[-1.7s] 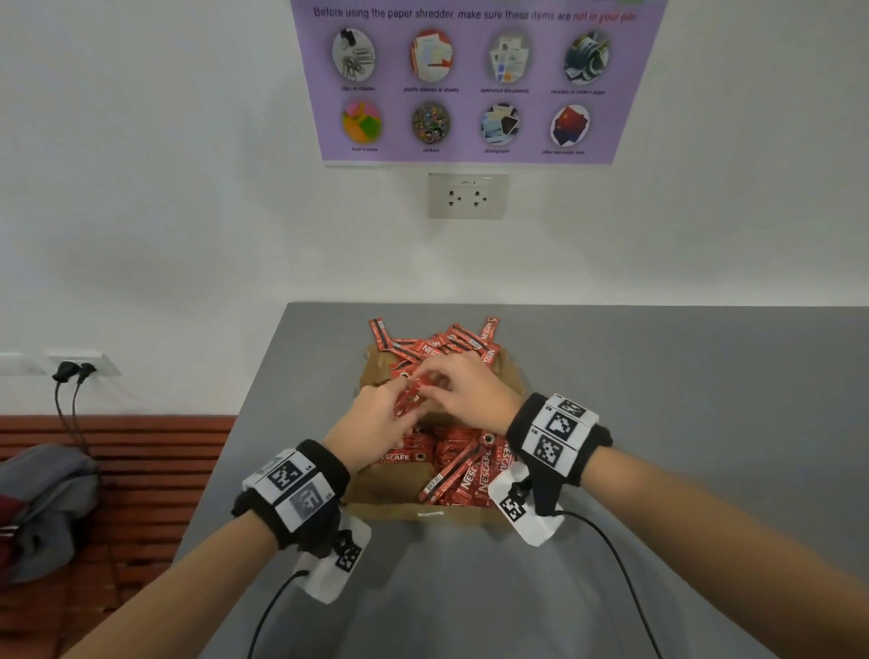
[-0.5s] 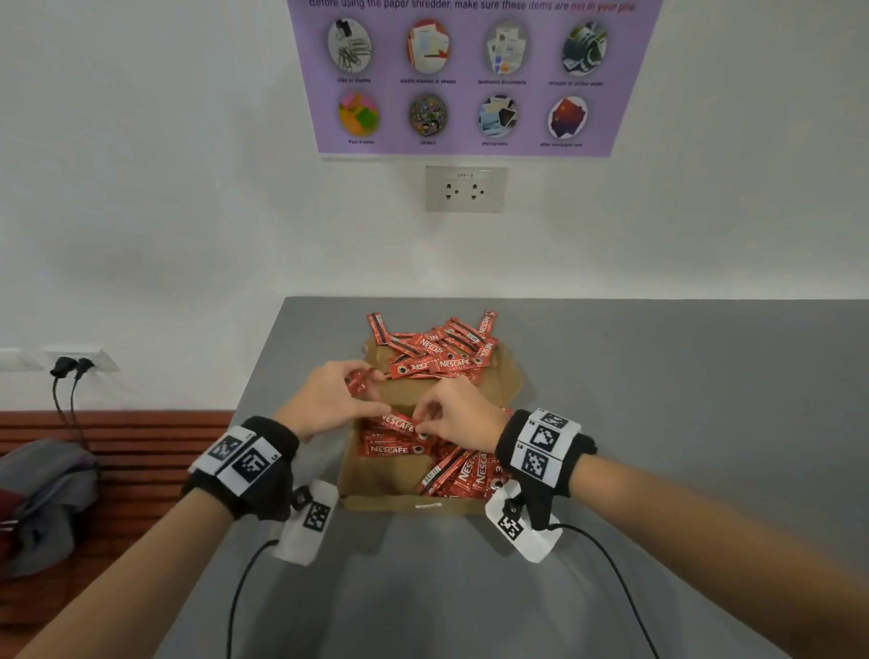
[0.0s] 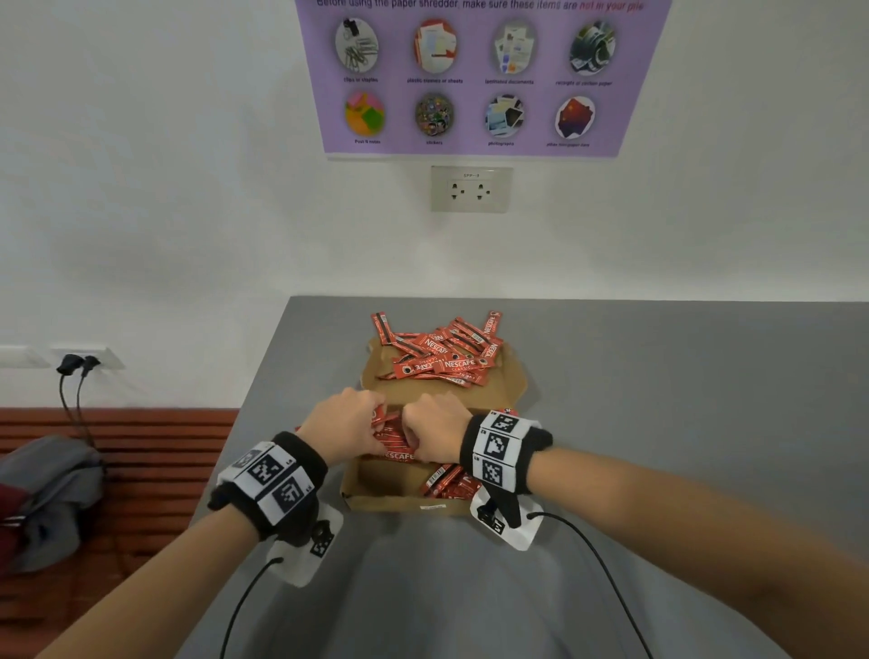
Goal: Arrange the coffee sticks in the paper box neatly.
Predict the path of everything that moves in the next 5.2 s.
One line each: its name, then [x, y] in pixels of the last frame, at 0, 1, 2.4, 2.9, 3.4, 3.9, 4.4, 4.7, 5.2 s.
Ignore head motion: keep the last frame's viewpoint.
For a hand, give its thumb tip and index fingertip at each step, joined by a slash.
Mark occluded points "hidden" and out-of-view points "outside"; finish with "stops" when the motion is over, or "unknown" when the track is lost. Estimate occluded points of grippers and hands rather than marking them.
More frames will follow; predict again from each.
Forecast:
red Nescafe coffee stick: hidden hidden hidden [410, 411] [430, 403] [398, 440] [384, 446] [386, 451] [395, 455]
left hand: [398, 445]/[388, 414] [409, 452]/[400, 419] [402, 446]/[402, 416] [429, 422]/[423, 416] [413, 393]/[416, 404] [394, 431]/[389, 428] [392, 446]/[384, 424] [390, 447]/[386, 423] [388, 414]/[384, 351]
right hand: [415, 440]/[414, 438] [417, 467]/[415, 436] [415, 464]/[417, 431] [417, 411]/[413, 402] [450, 396]/[449, 404] [407, 442]/[408, 434] [401, 452]/[405, 441] [401, 456]/[403, 439] [379, 412]/[382, 394]

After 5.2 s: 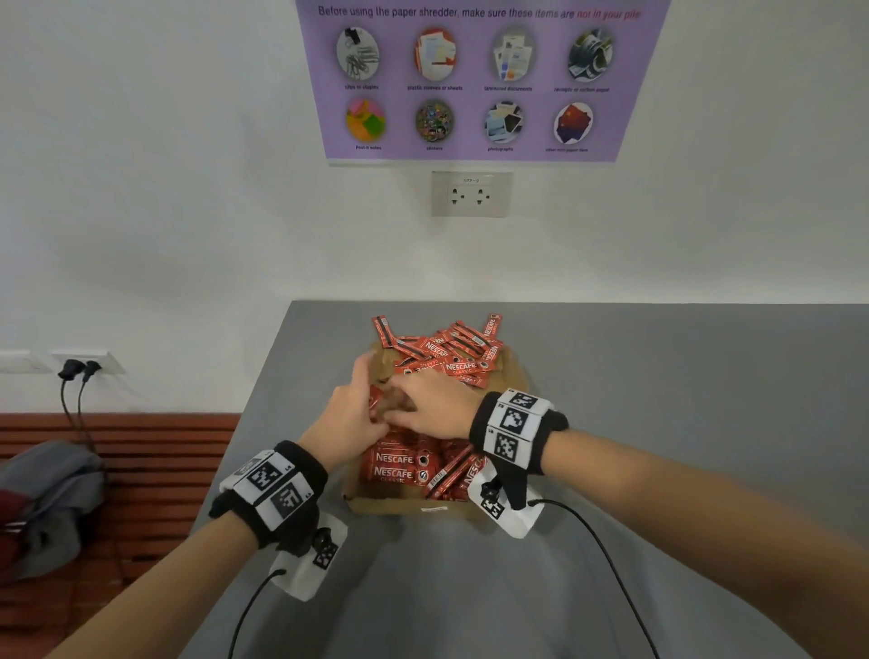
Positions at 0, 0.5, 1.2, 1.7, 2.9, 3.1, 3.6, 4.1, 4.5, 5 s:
red Nescafe coffee stick: hidden [416, 422] [418, 381] [395, 392] [370, 423] [371, 418] [378, 420] [371, 421] [376, 411] [394, 434]
left hand: [390, 417]/[386, 354] [412, 416]/[422, 406] [417, 380]/[422, 380] [399, 377]/[411, 392] [366, 427]/[376, 419] [366, 422]/[376, 416] [365, 438]/[379, 422] [367, 424]/[372, 421] [366, 413]/[373, 414] [386, 438]/[396, 420]
right hand: [381, 415]/[384, 397] [428, 405]/[430, 404] [425, 384]/[419, 371] [437, 384]/[427, 388] [396, 483]/[409, 453] [397, 485]/[405, 453] [398, 470]/[399, 451] [396, 463]/[401, 435] [401, 465]/[403, 438] [398, 420]/[397, 406]

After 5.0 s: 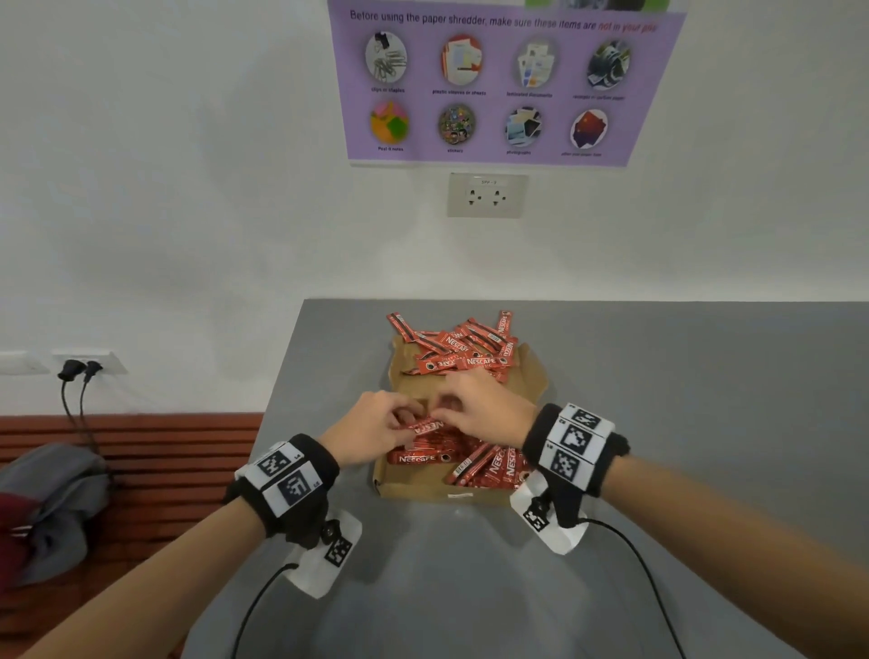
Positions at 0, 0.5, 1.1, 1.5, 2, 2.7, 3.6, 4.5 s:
red Nescafe coffee stick: [467, 463] [467, 463] [467, 463] [467, 463] [467, 463] [469, 463] [421, 466] [422, 465]
left hand: [417, 432]/[425, 414] [421, 435]/[426, 429] [415, 423]/[410, 405] [410, 448]/[411, 442] [404, 443]/[402, 440] [445, 434]/[449, 436] [406, 451]/[408, 449] [409, 441]/[409, 444]
right hand: [430, 414]/[427, 400] [438, 427]/[432, 423] [425, 434]/[423, 427] [442, 451]/[437, 454] [441, 450]/[435, 453] [480, 463]/[475, 454] [437, 460]/[430, 456] [445, 455]/[440, 459]

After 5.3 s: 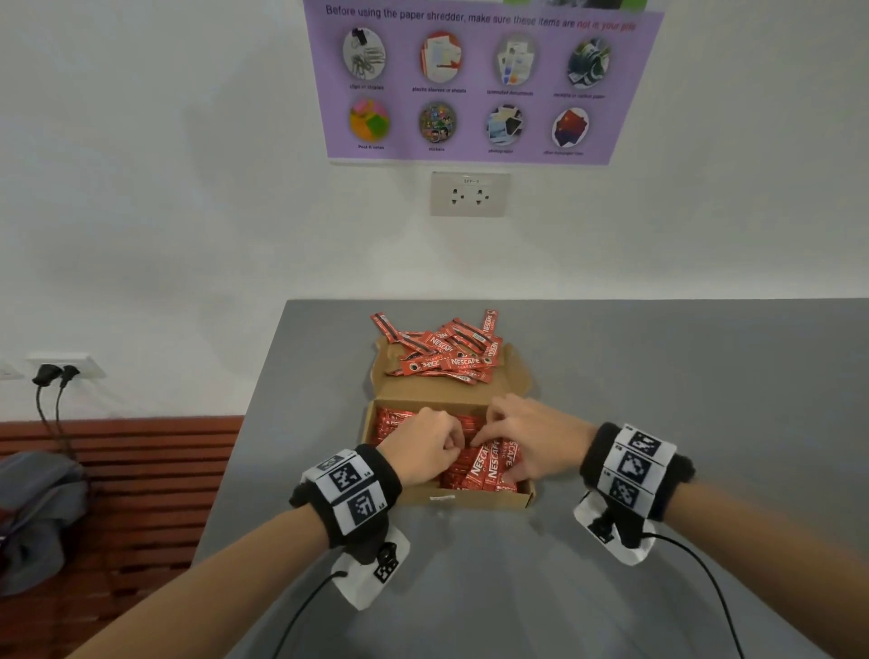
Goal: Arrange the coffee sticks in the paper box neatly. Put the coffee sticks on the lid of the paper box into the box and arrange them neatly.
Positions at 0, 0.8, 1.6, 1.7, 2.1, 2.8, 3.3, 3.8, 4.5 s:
small bunch of red coffee sticks: [490, 463] [477, 427] hidden hidden hidden hidden hidden hidden hidden
red Nescafe coffee stick: hidden [524, 441] [540, 460] [540, 460] [540, 460] [542, 450] [570, 346] [491, 288] [471, 294]
bunch of red Nescafe coffee sticks: hidden hidden [398, 352] [394, 349] [414, 365] [408, 372] [357, 322] [384, 301] [387, 289]
left hand: [458, 443]/[465, 445] [436, 422]/[448, 414] [409, 355]/[411, 362] [407, 355]/[405, 356] [432, 373]/[428, 373] [422, 378]/[411, 371] [370, 327]/[366, 337] [383, 313]/[378, 317] [388, 305]/[384, 310]
right hand: [498, 477]/[470, 438] [484, 433]/[478, 418] [477, 391]/[485, 381] [495, 405]/[523, 406] [494, 429]/[514, 415] [545, 423]/[568, 422] [564, 360]/[573, 361] [481, 310]/[500, 312] [478, 313]/[482, 319]

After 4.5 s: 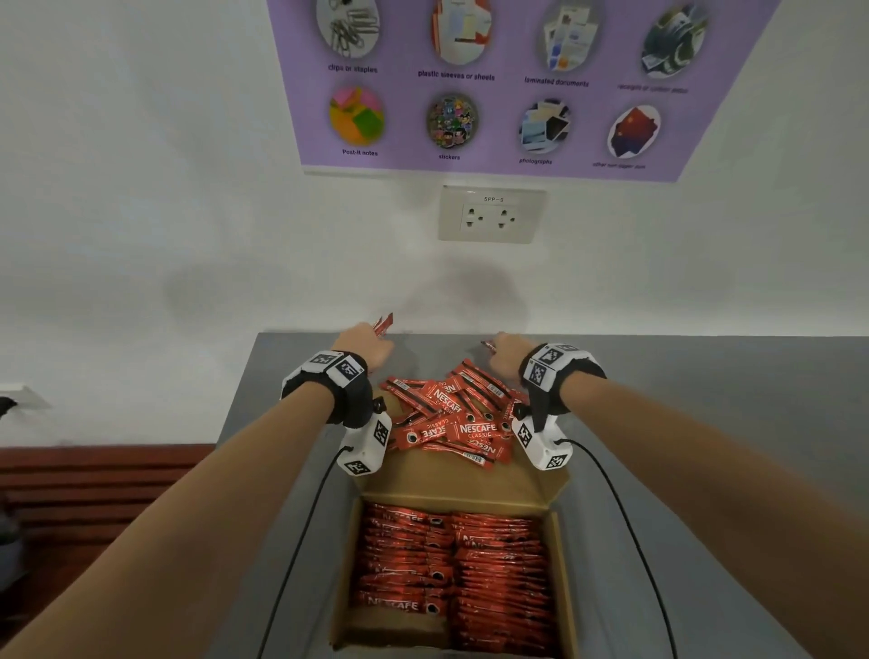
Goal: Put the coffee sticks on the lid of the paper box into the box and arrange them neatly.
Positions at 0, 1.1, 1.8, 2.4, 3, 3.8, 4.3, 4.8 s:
bunch of red Nescafe coffee sticks: [382, 326] [423, 382] [426, 384] [414, 401] [414, 438] [364, 446] [377, 456] [357, 523]
bunch of red Nescafe coffee sticks: [471, 391] [463, 386] [483, 400] [530, 393] [496, 429] [480, 477] [472, 501] [428, 577]
left hand: [383, 346]/[377, 353] [423, 398]/[419, 379] [436, 399]/[426, 391] [421, 409]/[418, 416] [457, 434]/[433, 466] [393, 445]/[383, 478] [421, 466]/[396, 491] [380, 569]/[363, 554]
right hand: [493, 356]/[498, 364] [457, 402]/[469, 379] [466, 396]/[472, 391] [514, 381]/[514, 369] [456, 413]/[462, 398] [447, 476]/[466, 447] [429, 513]/[432, 484] [423, 617]/[437, 585]

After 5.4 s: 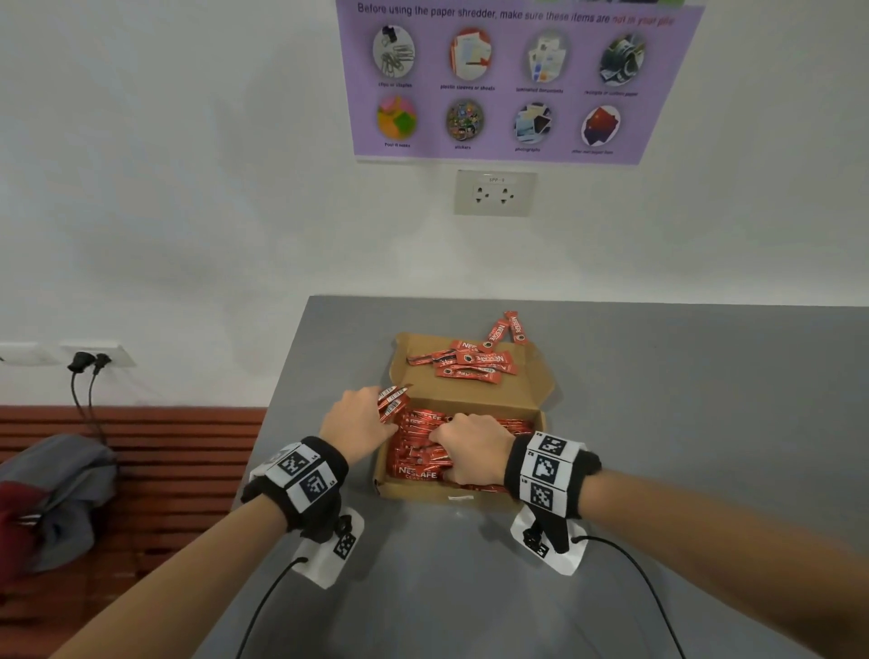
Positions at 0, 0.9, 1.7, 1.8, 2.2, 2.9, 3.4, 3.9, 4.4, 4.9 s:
bunch of red Nescafe coffee sticks: [391, 402] [391, 390] [419, 367] [426, 364] [414, 376] [387, 369] [407, 432] [402, 432] [407, 414] [391, 411]
bunch of red Nescafe coffee sticks: [434, 451] [435, 431] [465, 375] [468, 375] [482, 364] [502, 373] [439, 454] [430, 455] [472, 385] [475, 383]
left hand: [400, 422]/[389, 406] [400, 398]/[390, 402] [438, 381]/[432, 389] [443, 379]/[441, 385] [435, 378]/[433, 387] [421, 384]/[414, 381] [413, 472]/[411, 450] [404, 460]/[402, 440] [433, 438]/[422, 437] [424, 401]/[432, 417]
right hand: [443, 466]/[434, 445] [440, 448]/[432, 419] [437, 372]/[438, 376] [436, 371]/[438, 364] [460, 359]/[464, 357] [473, 373]/[473, 359] [434, 477]/[436, 453] [423, 485]/[426, 451] [448, 394]/[447, 373] [448, 396]/[453, 362]

